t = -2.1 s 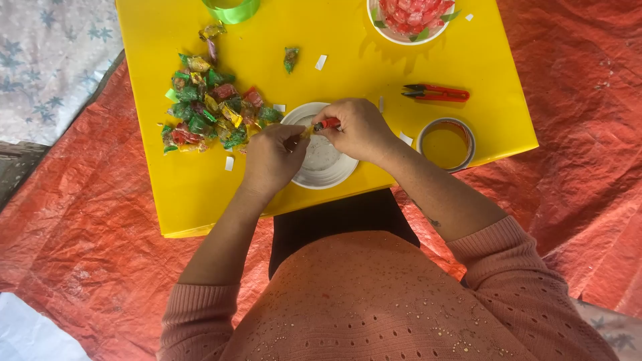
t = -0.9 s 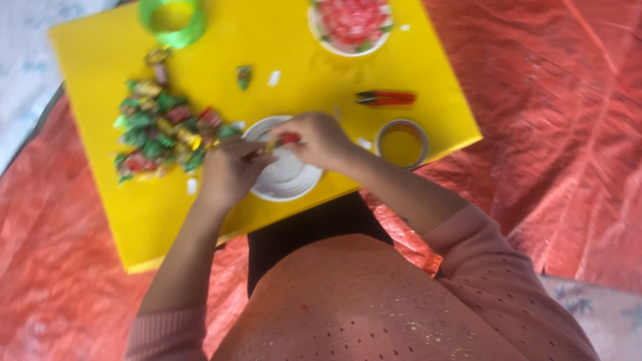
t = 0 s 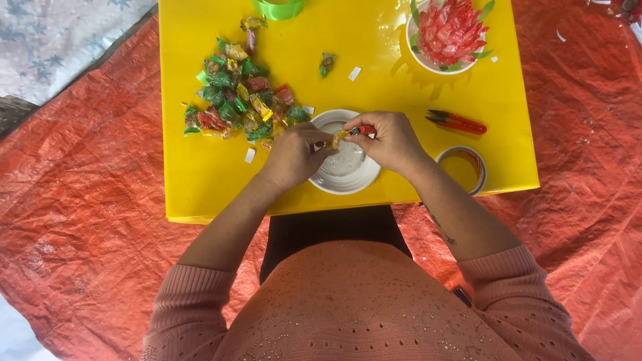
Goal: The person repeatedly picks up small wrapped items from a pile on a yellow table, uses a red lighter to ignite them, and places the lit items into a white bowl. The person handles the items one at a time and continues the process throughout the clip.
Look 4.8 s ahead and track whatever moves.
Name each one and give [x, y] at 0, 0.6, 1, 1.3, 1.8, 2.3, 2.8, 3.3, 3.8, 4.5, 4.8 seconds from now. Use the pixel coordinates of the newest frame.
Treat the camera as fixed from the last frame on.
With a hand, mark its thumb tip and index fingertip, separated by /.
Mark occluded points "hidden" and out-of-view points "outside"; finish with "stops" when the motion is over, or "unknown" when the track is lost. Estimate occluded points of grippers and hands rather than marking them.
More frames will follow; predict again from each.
red lighter: [363, 130] [371, 133] [383, 137] [420, 149] [425, 158] [422, 156] [419, 156] [416, 155] stops
green wrapped candy: [298, 114] [298, 114] [298, 114] [298, 114] [298, 114] [298, 114] [298, 114] [298, 114] [301, 107] [304, 99] [300, 87]
red wrapped candy: [284, 95] [284, 95] [284, 95] [284, 95] [284, 95] [289, 70] [289, 88] [282, 91] hidden hidden hidden
left hand: [332, 149]/[332, 136] [331, 150]/[330, 135] [327, 152]/[323, 133] [243, 92]/[241, 81] [290, 103]/[287, 91] [288, 67]/[289, 58] [284, 93]/[292, 69] [286, 99]/[288, 84] [304, 122]/[318, 111] [300, 100]/[299, 100] [299, 95]/[301, 83]
right hand: [351, 138]/[347, 128] [353, 143]/[350, 121] [358, 143]/[360, 118] [393, 142]/[400, 123] [397, 146]/[403, 133] [396, 146]/[402, 133] [396, 145]/[400, 134] stops

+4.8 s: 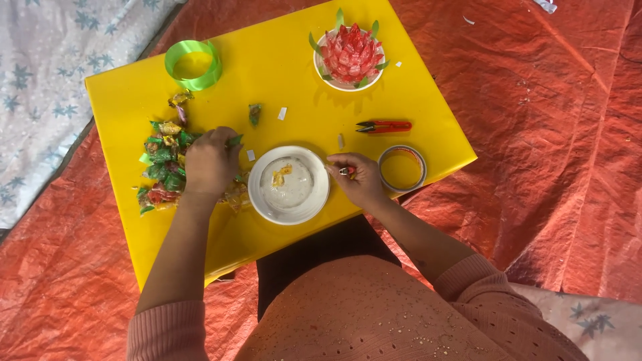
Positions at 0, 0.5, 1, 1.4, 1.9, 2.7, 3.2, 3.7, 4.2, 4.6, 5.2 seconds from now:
red lighter: [348, 170] [309, 188] [372, 173] [420, 133] [354, 177] [335, 202] [320, 224] [304, 184] [309, 176] [309, 199] [302, 224]
green wrapped candy: [234, 141] [243, 159] [278, 178] [276, 177] [247, 187] [201, 204] [227, 201] [266, 198] [272, 218] [264, 212] [266, 223]
red wrapped candy: hidden [260, 184] [336, 172] [366, 158] [398, 144] stops
left hand: [236, 148]/[233, 138] [254, 167]/[235, 156] [287, 186]/[279, 173] [275, 191]/[265, 167] [241, 202]/[237, 184] [198, 221]/[189, 207] [226, 216]/[215, 207] [262, 214]/[260, 207] [271, 230]/[272, 204] [269, 223]/[263, 202] [271, 232]/[263, 214]
right hand: [329, 166]/[327, 158] [270, 206]/[269, 169] [333, 171]/[337, 166] [399, 137]/[405, 126] [313, 178]/[314, 167] [264, 288]/[245, 246] [281, 242]/[276, 221] [269, 199]/[263, 183] [275, 189]/[273, 174] [296, 209]/[287, 190] [298, 213]/[289, 226]

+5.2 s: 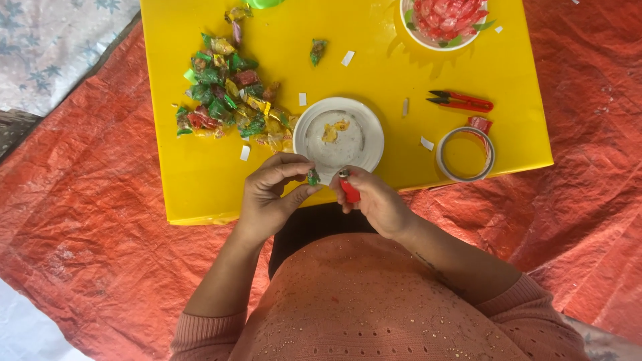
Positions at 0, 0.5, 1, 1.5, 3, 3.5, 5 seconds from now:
red lighter: [348, 188] [344, 199] [344, 200] [343, 200] [390, 182] [389, 146] [357, 132]
green wrapped candy: [313, 178] [325, 185] [325, 187] [326, 188] [352, 168] [353, 144] [332, 138]
left hand: [317, 188]/[313, 166] [327, 197]/[324, 174] [327, 198]/[325, 176] [329, 199]/[328, 176] [338, 183]/[332, 168] [330, 154]/[329, 153] [323, 137]/[336, 123]
right hand: [349, 175]/[333, 186] [340, 177]/[335, 210] [344, 174]/[328, 205] [343, 181]/[329, 208] [360, 172]/[360, 162] [362, 143]/[363, 135] [352, 136]/[344, 128]

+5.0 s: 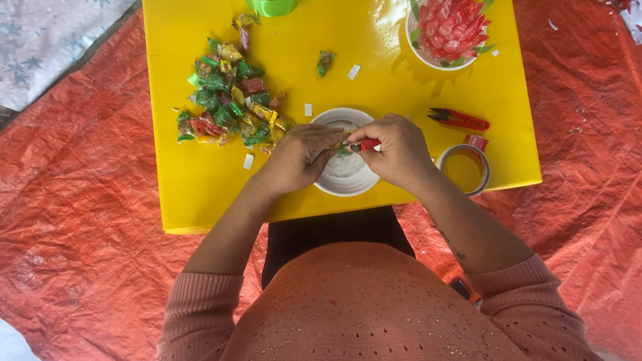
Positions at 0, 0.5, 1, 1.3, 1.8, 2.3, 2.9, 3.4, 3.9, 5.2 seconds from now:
red lighter: [366, 145] [359, 153] [372, 154] [376, 145] [364, 153] [356, 158] [361, 163] [365, 161] [380, 166] [357, 149]
left hand: [334, 149]/[349, 136] [338, 152]/[349, 135] [338, 150]/[347, 132] [342, 150]/[350, 132] [345, 150]/[350, 134] [343, 150]/[347, 135] [343, 150]/[345, 134] [347, 153]/[347, 136] [343, 153]/[346, 130] [341, 142]/[350, 137]

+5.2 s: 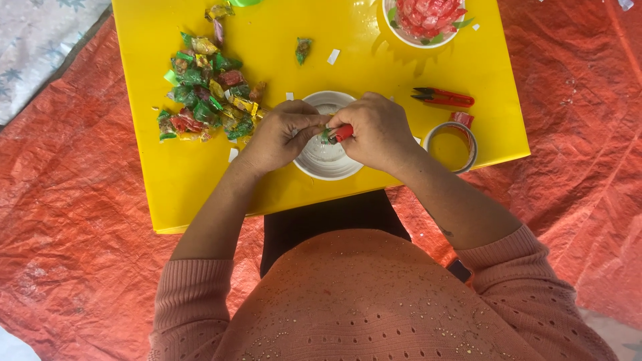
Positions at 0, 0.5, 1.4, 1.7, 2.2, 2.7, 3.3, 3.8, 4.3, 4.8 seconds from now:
red lighter: [340, 133] [340, 140] [360, 135] [359, 138] [352, 149] [351, 145] [346, 148] [371, 136] [363, 142] [374, 148]
green wrapped candy: [326, 135] [328, 133] [335, 129] [335, 126] [330, 140] [326, 135] [322, 135] [328, 135] [335, 134] [340, 142]
left hand: [323, 126]/[331, 121] [323, 126]/[331, 116] [324, 134]/[324, 112] [323, 134]/[326, 113] [320, 128]/[330, 118] [322, 131]/[334, 117] [324, 136]/[333, 115] [323, 138]/[332, 114] [323, 140]/[331, 112] [324, 143]/[331, 114]
right hand: [344, 137]/[336, 131] [343, 138]/[338, 133] [345, 136]/[345, 116] [341, 137]/[344, 117] [337, 140]/[333, 128] [334, 135]/[331, 127] [336, 137]/[330, 129] [349, 127]/[347, 112] [340, 137]/[342, 121] [352, 138]/[349, 133]

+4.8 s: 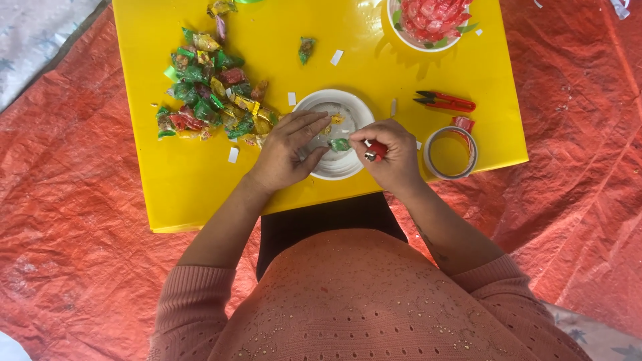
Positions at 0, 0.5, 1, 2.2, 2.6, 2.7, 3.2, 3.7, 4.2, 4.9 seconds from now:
red lighter: [375, 151] [370, 137] [371, 141] [500, 152] [461, 154] [433, 146] [381, 81] [357, 88] [365, 92] [365, 92]
left hand: [325, 145]/[333, 117] [333, 158]/[334, 150] [336, 157]/[339, 145] unknown
right hand: [352, 141]/[350, 136] [352, 136]/[351, 126] [358, 135]/[357, 136] [473, 130]/[478, 131] [426, 136]/[439, 126] [403, 134]/[426, 113] [376, 87]/[384, 67] [364, 96]/[369, 85] [388, 120]/[391, 117] [382, 98]/[383, 91]

